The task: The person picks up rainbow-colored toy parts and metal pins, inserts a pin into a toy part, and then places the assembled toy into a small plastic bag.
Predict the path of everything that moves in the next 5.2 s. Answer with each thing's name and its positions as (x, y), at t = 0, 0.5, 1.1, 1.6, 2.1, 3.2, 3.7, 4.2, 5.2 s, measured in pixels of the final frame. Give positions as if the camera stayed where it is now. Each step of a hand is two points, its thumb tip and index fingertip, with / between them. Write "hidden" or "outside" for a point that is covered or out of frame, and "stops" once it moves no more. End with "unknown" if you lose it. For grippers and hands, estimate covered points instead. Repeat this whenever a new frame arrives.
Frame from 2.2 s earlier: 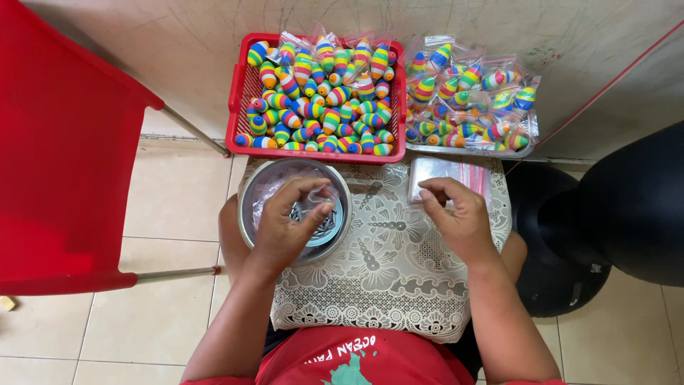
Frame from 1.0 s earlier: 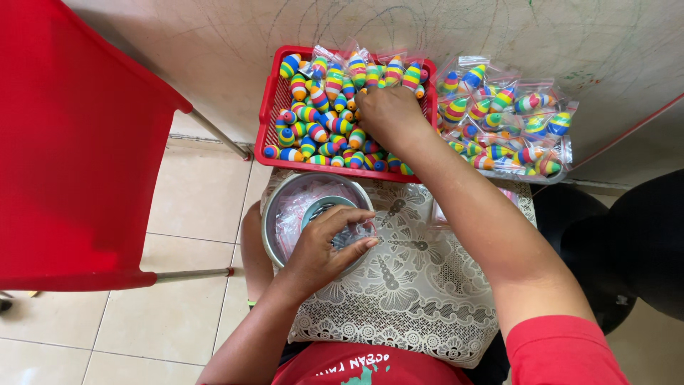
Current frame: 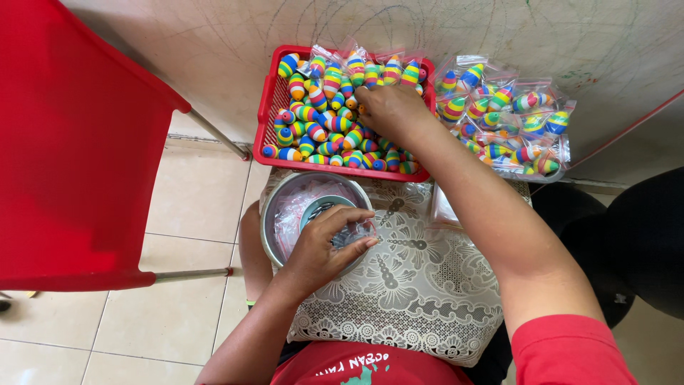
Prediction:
rainbow-striped oval toy: hidden (417, 129) (430, 223) (426, 234) (424, 234) (402, 223) (397, 223) (414, 228) (407, 226)
small clear zip bag: (357, 228) (355, 233) (387, 232) (406, 239) (414, 236) (412, 224) (406, 223) (420, 225) (414, 227)
left hand: (377, 239)/(377, 212) (378, 241)/(373, 210) (403, 238)/(399, 204) (421, 253)/(421, 217) (429, 251)/(430, 215) (419, 243)/(404, 192) (415, 240)/(402, 209) (437, 232)/(437, 222) (435, 222)/(433, 224)
right hand: (365, 116)/(363, 103) (412, 136)/(420, 118) (442, 240)/(451, 217) (433, 251)/(449, 230) (435, 247)/(445, 226) (439, 242)/(430, 237) (432, 238)/(427, 236) (440, 241)/(434, 241) (431, 240)/(429, 241)

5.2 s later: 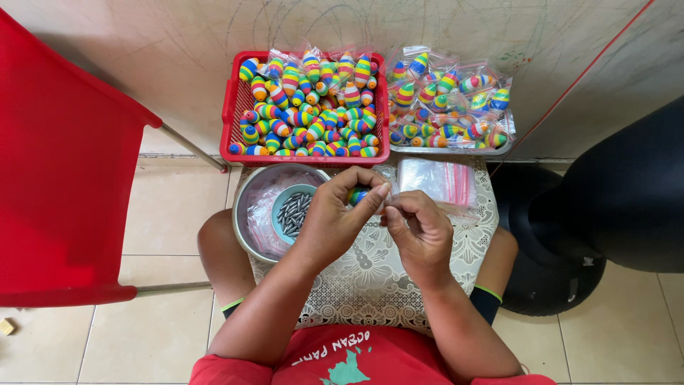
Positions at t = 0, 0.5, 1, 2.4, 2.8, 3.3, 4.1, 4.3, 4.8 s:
rainbow-striped oval toy: (363, 197) (363, 202) (362, 201) hidden hidden (358, 203) (360, 204) (361, 207) (359, 216)
small clear zip bag: (370, 197) (370, 201) (368, 200) (377, 203) (374, 204) (369, 206) (368, 205) (368, 208) (367, 217)
left hand: (386, 188)/(386, 192) (386, 193)/(385, 195) (383, 191)/(386, 194) (387, 199)/(380, 203) (386, 197)/(379, 200) (383, 195)/(378, 196) (378, 191)/(370, 200) (380, 199)/(371, 205) (381, 214)/(375, 216)
right hand: (386, 207)/(385, 209) (390, 204)/(396, 190) (390, 197)/(390, 197) (383, 205)/(382, 208) (385, 209)/(382, 214) (386, 211)/(385, 216) (381, 219)/(380, 224) (384, 221)/(378, 225) (386, 222)/(383, 228)

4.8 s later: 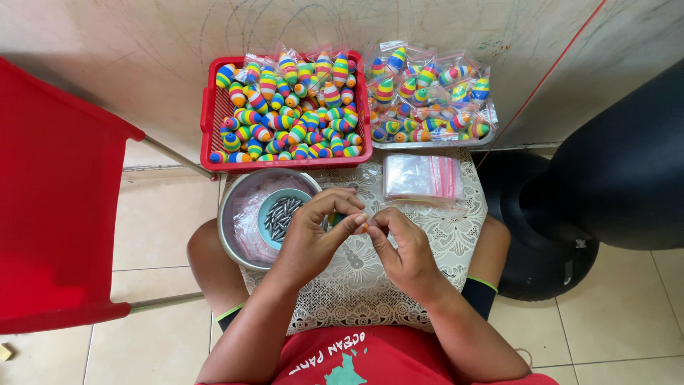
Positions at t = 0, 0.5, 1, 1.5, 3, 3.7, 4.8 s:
rainbow-striped oval toy: (342, 220) (349, 227) (460, 164) (475, 72) (466, 91) stops
small clear zip bag: (351, 221) (356, 226) (465, 164) (479, 69) (467, 89) stops
left hand: (365, 217)/(359, 219) (377, 225)/(374, 225) (357, 215)/(350, 187) (354, 213)/(352, 193) (252, 212)/(249, 212) (252, 234)/(243, 228) (237, 205)/(208, 176)
right hand: (371, 224)/(370, 230) (380, 229)/(377, 222) (481, 171)/(481, 168) (491, 70)/(489, 72) (428, 186)/(419, 191) (379, 220)/(377, 223) (377, 218)/(375, 223)

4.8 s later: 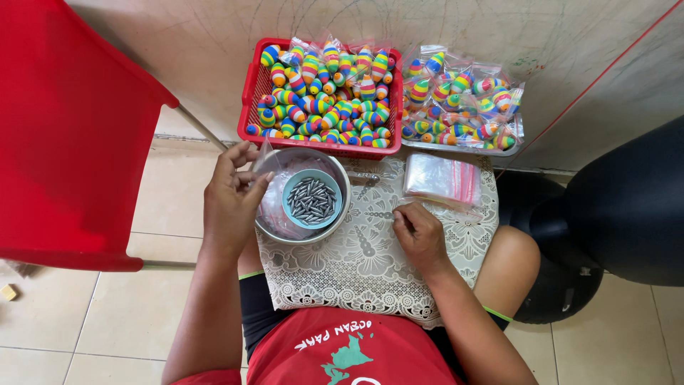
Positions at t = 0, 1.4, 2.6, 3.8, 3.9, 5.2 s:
small clear zip bag: (262, 159) (284, 163) hidden hidden hidden (359, 158)
left hand: (270, 176)/(248, 144) (259, 211)/(246, 210) (274, 206)/(247, 166) (275, 175)/(265, 149) (278, 171)/(276, 145) (348, 166)/(321, 124)
right hand: (397, 211)/(394, 216) (396, 213)/(392, 218) (315, 173)/(306, 179) (308, 168)/(314, 177) (309, 168)/(315, 176) (378, 159)/(377, 163)

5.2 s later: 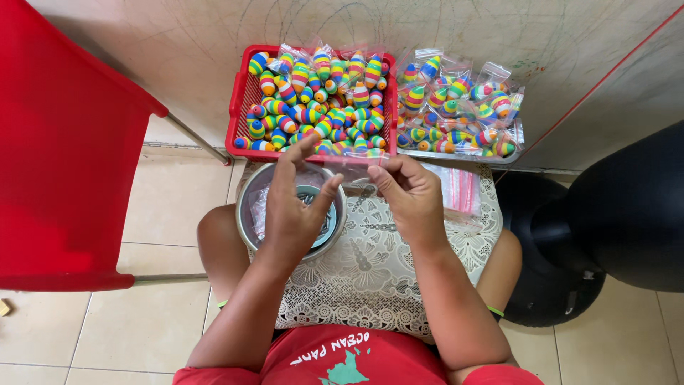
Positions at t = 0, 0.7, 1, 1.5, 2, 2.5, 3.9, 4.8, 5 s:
small clear zip bag: (353, 169) (346, 225) (343, 236) (352, 237) (356, 235) (368, 232) (363, 222) (354, 227) (355, 226)
left hand: (340, 179)/(311, 135) (360, 242)/(363, 210) (358, 249)/(365, 215) (362, 246)/(366, 212) (366, 249)/(368, 206) (373, 249)/(378, 217) (372, 247)/(372, 198) (369, 238)/(373, 216) (364, 240)/(367, 218)
right hand: (373, 169)/(372, 173) (344, 219)/(358, 243) (342, 223)/(355, 248) (366, 237)/(375, 230) (368, 236)/(364, 241) (372, 235)/(365, 244) (367, 223)/(364, 230) (363, 235)/(368, 232) (371, 224)/(376, 227)

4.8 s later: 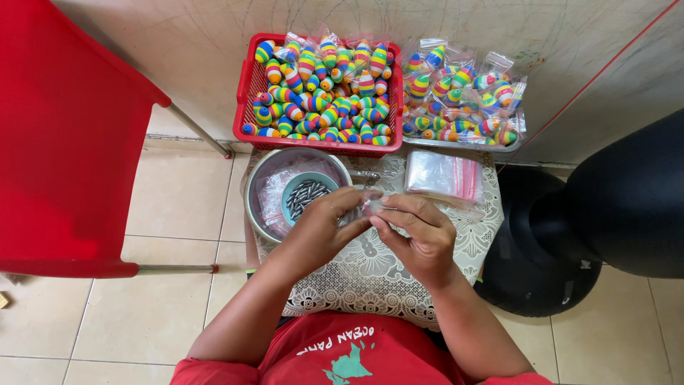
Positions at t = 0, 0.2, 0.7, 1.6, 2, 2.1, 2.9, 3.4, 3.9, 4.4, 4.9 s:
small clear zip bag: (364, 206) (365, 205) (365, 207) (370, 203) (357, 205) (357, 207) (349, 199) (359, 189) (355, 196) (347, 201) (340, 197)
left hand: (378, 219)/(382, 198) (373, 221)/(376, 199) (369, 196)/(370, 205) (360, 203)/(350, 206) (374, 217)/(372, 184) (369, 214)/(370, 188) (356, 216)/(347, 177) (338, 190)/(337, 177) (364, 205)/(366, 178) (359, 205)/(361, 180) (356, 202)/(351, 177)
right hand: (371, 216)/(377, 213) (380, 205)/(385, 208) (369, 216)/(371, 217) (381, 208)/(380, 211) (369, 207)/(358, 200) (366, 211)/(358, 200) (364, 211)/(355, 199) (379, 198)/(372, 192) (360, 201)/(353, 194) (353, 200)/(342, 195) (349, 201)/(339, 189)

